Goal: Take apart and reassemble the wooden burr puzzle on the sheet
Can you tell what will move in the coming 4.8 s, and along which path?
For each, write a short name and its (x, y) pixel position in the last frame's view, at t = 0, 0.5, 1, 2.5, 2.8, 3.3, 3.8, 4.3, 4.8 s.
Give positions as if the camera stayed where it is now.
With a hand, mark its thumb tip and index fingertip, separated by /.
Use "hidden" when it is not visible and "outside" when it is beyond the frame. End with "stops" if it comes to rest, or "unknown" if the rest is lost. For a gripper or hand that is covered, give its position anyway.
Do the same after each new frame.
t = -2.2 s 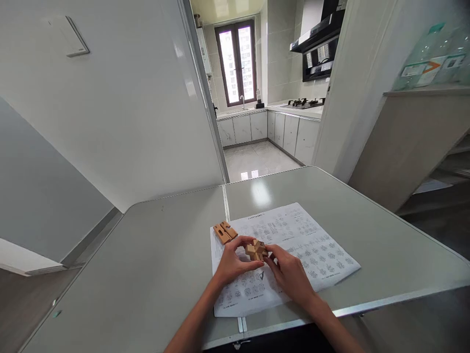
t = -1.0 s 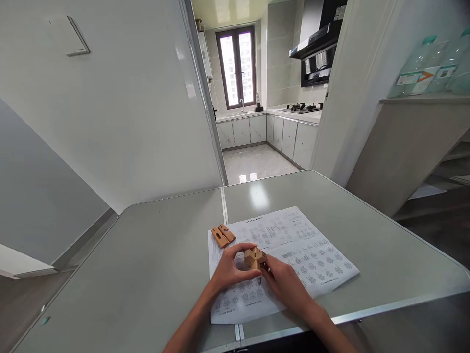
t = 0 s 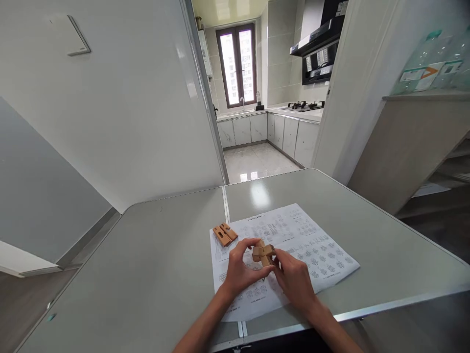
light wooden notched block: (264, 258) (261, 259) (261, 263) (258, 254) (254, 251) (251, 248) (251, 248) (259, 256) (261, 258)
light wooden notched block: (258, 252) (255, 254) (257, 253) (254, 245) (251, 244) (252, 242) (252, 242) (259, 248) (261, 250)
light wooden notched block: (269, 252) (268, 255) (269, 259) (270, 257) (270, 262) (262, 265) (260, 264) hidden hidden
left hand: (273, 268)/(261, 244) (268, 270)/(261, 245) (270, 278)/(264, 249) (267, 263)/(259, 241) (260, 253)/(254, 237) (256, 249)/(254, 236) (256, 249)/(254, 236) (265, 261)/(262, 241) (269, 267)/(264, 243)
right hand: (274, 260)/(268, 260) (266, 263)/(263, 270) (265, 267)/(266, 275) (263, 262)/(262, 254) (263, 264)/(262, 258) (266, 268)/(261, 266) (264, 266)/(261, 263) (269, 259)/(264, 251) (270, 259)/(266, 253)

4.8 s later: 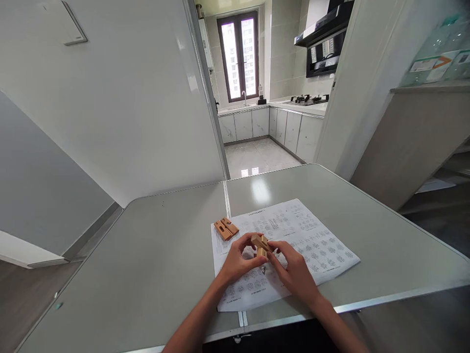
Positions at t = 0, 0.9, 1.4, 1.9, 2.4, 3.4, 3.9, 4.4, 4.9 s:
light wooden notched block: (261, 252) (261, 251) (261, 253) (257, 248) (253, 241) (253, 241) (258, 252) (255, 252) (253, 257)
light wooden notched block: (261, 244) (261, 244) (261, 244) (268, 237) (269, 240) (267, 249) (268, 242) (267, 248) (265, 256)
light wooden notched block: hidden (256, 257) (256, 257) (256, 257) (256, 257) (272, 256) (271, 253) (261, 252) (259, 257)
left hand: (269, 260)/(265, 237) (268, 260)/(261, 237) (268, 261)/(261, 237) (265, 258)/(259, 236) (260, 250)/(251, 228) (262, 251)/(252, 229) (268, 265)/(260, 241) (272, 273)/(265, 240) (273, 276)/(270, 243)
right hand: (270, 252)/(266, 247) (273, 251)/(268, 247) (273, 251)/(269, 246) (278, 246)/(275, 241) (278, 245)/(275, 242) (270, 256)/(270, 246) (276, 248)/(274, 242) (274, 252)/(267, 249) (273, 255)/(264, 251)

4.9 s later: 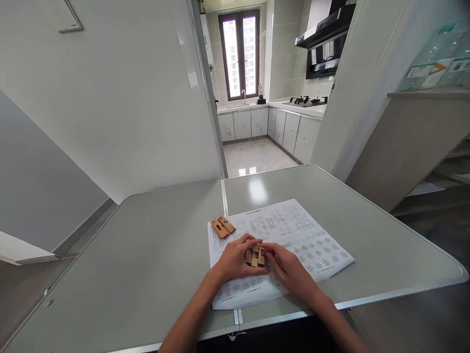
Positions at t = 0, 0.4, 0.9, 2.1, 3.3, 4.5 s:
light wooden notched block: (249, 256) (233, 244) (200, 235) hidden (202, 238) (202, 238)
light wooden notched block: (261, 255) (245, 242) (210, 230) hidden (213, 233) (213, 233)
light wooden notched block: (255, 256) (239, 243) (205, 233) hidden (207, 236) (207, 236)
brown slotted wooden slat: (219, 228) (219, 228) (219, 228) (221, 230) (247, 242) (243, 239)
brown notched wooden slat: (227, 225) (227, 225) (227, 225) (230, 225) (264, 246) (254, 243)
brown notched wooden slat: (223, 227) (223, 227) (223, 227) (226, 228) (256, 254) (256, 254)
left hand: (268, 275)/(267, 242) (251, 257)/(245, 234) (217, 236)/(207, 225) (231, 237)/(222, 217) (260, 261)/(252, 226) (252, 261)/(247, 222)
right hand: (269, 254)/(260, 250) (271, 252)/(263, 246) (269, 253)/(264, 248) (268, 254)/(262, 247) (269, 251)/(268, 246) (262, 244)/(264, 248)

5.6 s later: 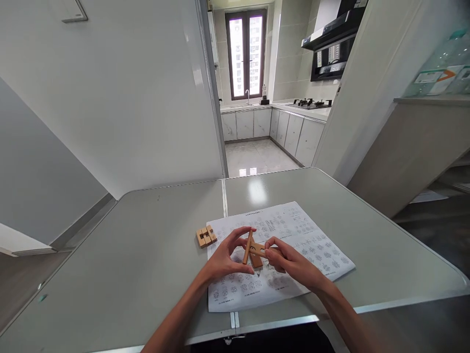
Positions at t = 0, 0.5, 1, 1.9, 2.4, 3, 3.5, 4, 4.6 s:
brown slotted wooden slat: (248, 247) (244, 238) (241, 231) (245, 228) (247, 233) (249, 230) stops
brown notched wooden slat: (258, 251) (254, 246) (249, 242) (251, 236) (252, 238) stops
left hand: (255, 278)/(253, 230) (250, 250)/(255, 228) (240, 230)/(247, 229) (244, 235)/(246, 224) (247, 243)/(247, 225) (246, 241)/(248, 225) (242, 240)/(248, 226) stops
right hand: (267, 249)/(268, 256) (259, 248)/(258, 253) (253, 238)/(253, 246) (254, 240)/(255, 244) (255, 240)/(255, 245) (253, 240)/(254, 236) (254, 240)/(252, 245) stops

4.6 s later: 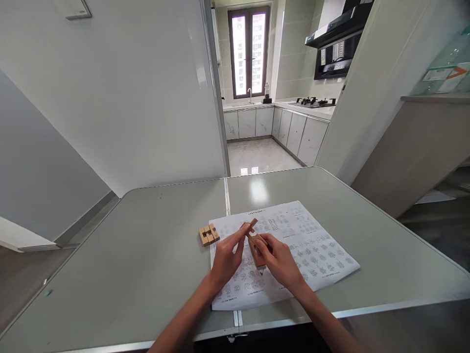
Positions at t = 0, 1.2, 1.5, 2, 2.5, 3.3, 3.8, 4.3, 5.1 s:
brown slotted wooden slat: (250, 227) (255, 232) (255, 232) (255, 232) (237, 230) (248, 237) (249, 239) (256, 239) (256, 240)
brown notched wooden slat: (258, 239) (247, 227) (248, 227) (249, 226) (233, 226) (242, 234) stops
brown notched wooden slat: (258, 255) (258, 255) (258, 255) (258, 255) (256, 252) (262, 232) (257, 233) (252, 240) (251, 241)
left hand: (244, 240)/(250, 224) (251, 245)/(256, 229) (252, 245)/(257, 231) (241, 231)/(240, 224) (232, 222)/(241, 225) (241, 230)/(246, 235) (242, 231)/(246, 234) (246, 233)/(251, 231) (234, 226)/(251, 224)
right hand: (256, 238)/(253, 245) (255, 235)/(255, 244) (255, 237)/(255, 245) (259, 232)/(255, 241) (257, 249)/(254, 238) (263, 237)/(266, 224) (258, 239)/(261, 227) (248, 248)/(257, 230) (248, 251)/(255, 232)

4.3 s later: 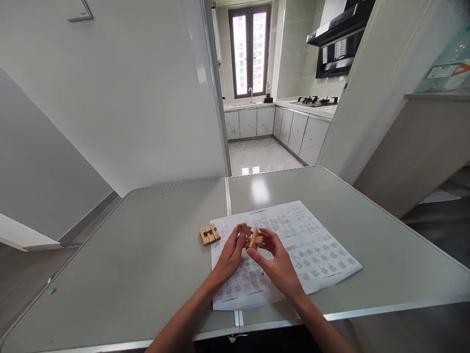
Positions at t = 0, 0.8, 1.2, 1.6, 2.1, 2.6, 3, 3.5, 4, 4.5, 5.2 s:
light wooden notched block: (205, 236) (205, 236) (205, 236) (205, 236) (205, 236) (205, 236) (205, 236) (205, 236) (210, 238) (207, 237) (242, 243)
light wooden notched block: (215, 232) (215, 232) (215, 232) (215, 232) (215, 232) (215, 232) (215, 232) (215, 232) (217, 233) (215, 231) (254, 241)
light wooden notched block: (210, 234) (210, 234) (210, 234) (210, 234) (210, 234) (210, 234) (210, 234) (210, 234) (213, 235) (211, 234) (248, 242)
brown slotted wooden slat: (257, 239) (257, 240) (256, 242) (256, 242) (256, 242) (256, 243) (256, 241) (256, 241) (287, 210) stops
brown notched wooden slat: (243, 233) (242, 237) (240, 238) (241, 239) (240, 241) (242, 241) (244, 241) (244, 241) (281, 208) (288, 206) (290, 207)
brown notched wooden slat: (253, 240) (252, 241) (251, 242) (252, 242) (252, 244) (249, 247) (249, 247) (250, 243) (289, 213) (294, 212) (293, 212)
left hand: (246, 233)/(252, 231) (235, 226)/(252, 224) (233, 225)/(252, 227) (233, 225)/(252, 228) (234, 226)/(253, 228) (239, 227)/(255, 231) (240, 229)/(255, 229) (239, 228)/(252, 226) (224, 238)/(218, 221) (220, 240)/(212, 221) (258, 258)/(253, 226)
right hand: (249, 248)/(258, 230) (249, 251)/(256, 232) (246, 254)/(255, 233) (246, 255)/(256, 233) (247, 255)/(256, 234) (245, 257)/(254, 235) (245, 256)/(254, 234) (246, 254)/(256, 232) (278, 217)/(286, 206) (285, 212)/(293, 204) (256, 233)/(252, 226)

